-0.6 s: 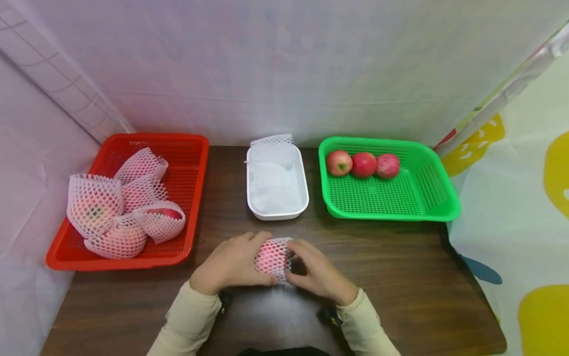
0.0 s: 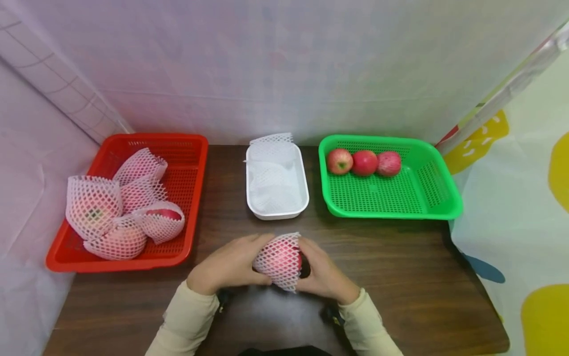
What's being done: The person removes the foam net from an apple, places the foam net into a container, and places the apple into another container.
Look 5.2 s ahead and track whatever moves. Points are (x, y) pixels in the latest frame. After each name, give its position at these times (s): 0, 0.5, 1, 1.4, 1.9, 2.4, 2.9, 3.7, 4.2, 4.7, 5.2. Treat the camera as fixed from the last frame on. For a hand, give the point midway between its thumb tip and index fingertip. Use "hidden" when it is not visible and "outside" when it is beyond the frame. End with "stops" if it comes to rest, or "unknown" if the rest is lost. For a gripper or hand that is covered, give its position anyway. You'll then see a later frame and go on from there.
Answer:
red apple: (283, 259) (301, 259) (318, 253) (318, 254) (318, 250) (314, 252) (358, 221) (409, 166) (410, 168) stops
white foam net: (279, 261) (280, 255) (271, 164) (275, 170) stops
left hand: (274, 258) (254, 256) (252, 176) (261, 173) (249, 181) (243, 255) (248, 253) (241, 262) (240, 260) (247, 261) (236, 254)
right hand: (284, 261) (301, 257) (316, 252) (317, 253) (316, 251) (312, 252) (359, 222) (404, 161) (407, 162) (355, 232) (333, 248)

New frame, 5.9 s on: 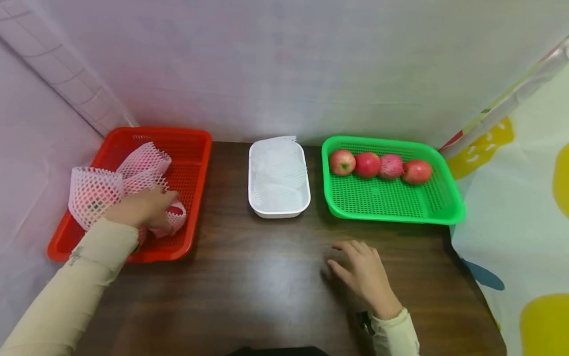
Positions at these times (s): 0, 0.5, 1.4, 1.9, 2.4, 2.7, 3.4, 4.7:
red apple: (168, 218) (173, 214) (236, 240) (256, 251) (268, 259) (272, 259) (286, 260) (319, 253)
white foam net: (170, 220) (174, 216) (234, 241) (252, 251) (265, 259) (268, 261) (280, 260) (279, 181)
left hand: (175, 213) (181, 210) (239, 240) (258, 249) (270, 255) (273, 255) (269, 254) (269, 176)
right hand: (328, 253) (327, 255) (322, 256) (318, 257) (286, 262) (285, 261) (294, 259) (320, 253)

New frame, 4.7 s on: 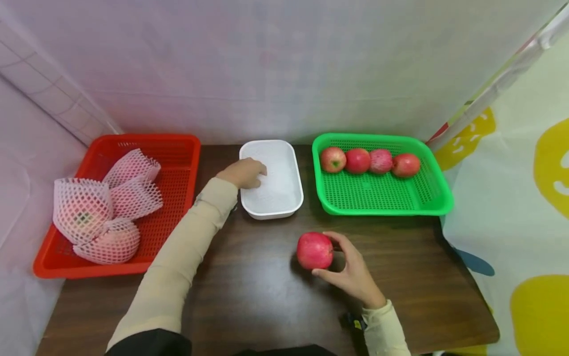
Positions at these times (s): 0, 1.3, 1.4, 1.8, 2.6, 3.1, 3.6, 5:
red apple: (315, 251) (317, 244) (324, 234) (347, 180) (337, 186) stops
red and yellow apple: (83, 215) (83, 215) (83, 215) (83, 215) (83, 215) (83, 215) (83, 215) (88, 204)
white foam net: (83, 208) (83, 208) (83, 208) (83, 208) (83, 208) (83, 208) (83, 208) (91, 199)
left hand: (261, 177) (238, 249) (239, 251) (238, 254) (233, 256) (240, 254) (206, 228) (88, 200)
right hand: (316, 251) (320, 243) (327, 233) (345, 181) (337, 183) (333, 226) (328, 240) (318, 251)

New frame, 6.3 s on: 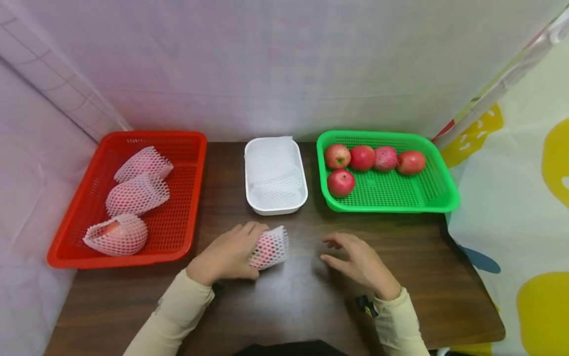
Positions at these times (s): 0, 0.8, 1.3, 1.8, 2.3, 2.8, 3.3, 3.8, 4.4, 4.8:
red and yellow apple: (260, 249) (267, 252) (275, 254) (282, 260) (290, 256) (312, 246) (320, 249) stops
white foam net: (269, 248) (276, 252) (283, 253) (286, 260) (288, 257) (283, 254) (275, 185) stops
left hand: (260, 249) (269, 250) (275, 252) (281, 255) (264, 259) (255, 260) (246, 189) (261, 179) (254, 186) (240, 221)
right hand: (320, 249) (311, 250) (292, 250) (286, 259) (293, 258) (312, 246) (320, 248) stops

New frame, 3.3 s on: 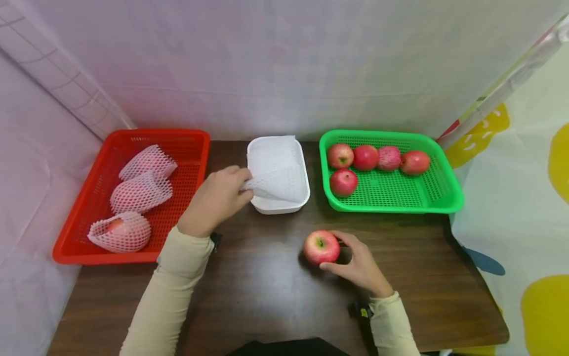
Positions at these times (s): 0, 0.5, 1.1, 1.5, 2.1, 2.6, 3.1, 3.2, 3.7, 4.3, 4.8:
red and yellow apple: (322, 248) (321, 249) (323, 247) (322, 247) (344, 225) (381, 176) (371, 180) (371, 180) (377, 192) stops
left hand: (248, 188) (263, 179) (257, 185) (242, 220) (242, 255) (245, 257) (240, 261) (241, 261) (247, 260) (250, 261) (219, 235)
right hand: (322, 248) (321, 248) (323, 247) (322, 247) (345, 227) (379, 181) (371, 184) (372, 182) (363, 204) (333, 241) (329, 242)

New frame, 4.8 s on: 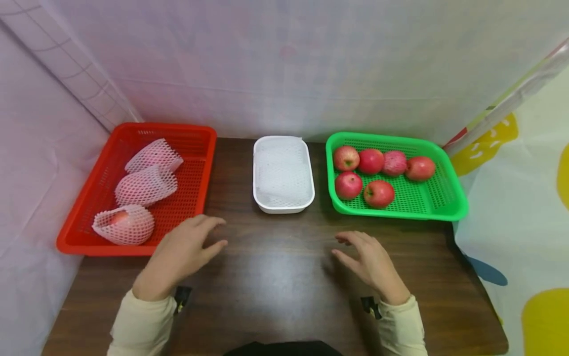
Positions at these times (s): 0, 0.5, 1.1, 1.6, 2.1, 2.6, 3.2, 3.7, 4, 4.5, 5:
red apple: (140, 188) (140, 185) (142, 186) (153, 172) (230, 220) (270, 248) (272, 249) (279, 249) (284, 253) (290, 254) (303, 254)
white foam net: (147, 187) (155, 184) (155, 182) (166, 172) (242, 222) (280, 250) (283, 251) (287, 251) (290, 254) (292, 255) (295, 255)
left hand: (222, 232) (144, 180) (147, 189) (150, 179) (230, 219) (269, 247) (272, 248) (276, 248) (282, 251) (280, 255) (264, 257)
right hand: (332, 244) (329, 246) (330, 247) (329, 247) (331, 248) (330, 250) (314, 253) (294, 252) (292, 253) (296, 254) (308, 252)

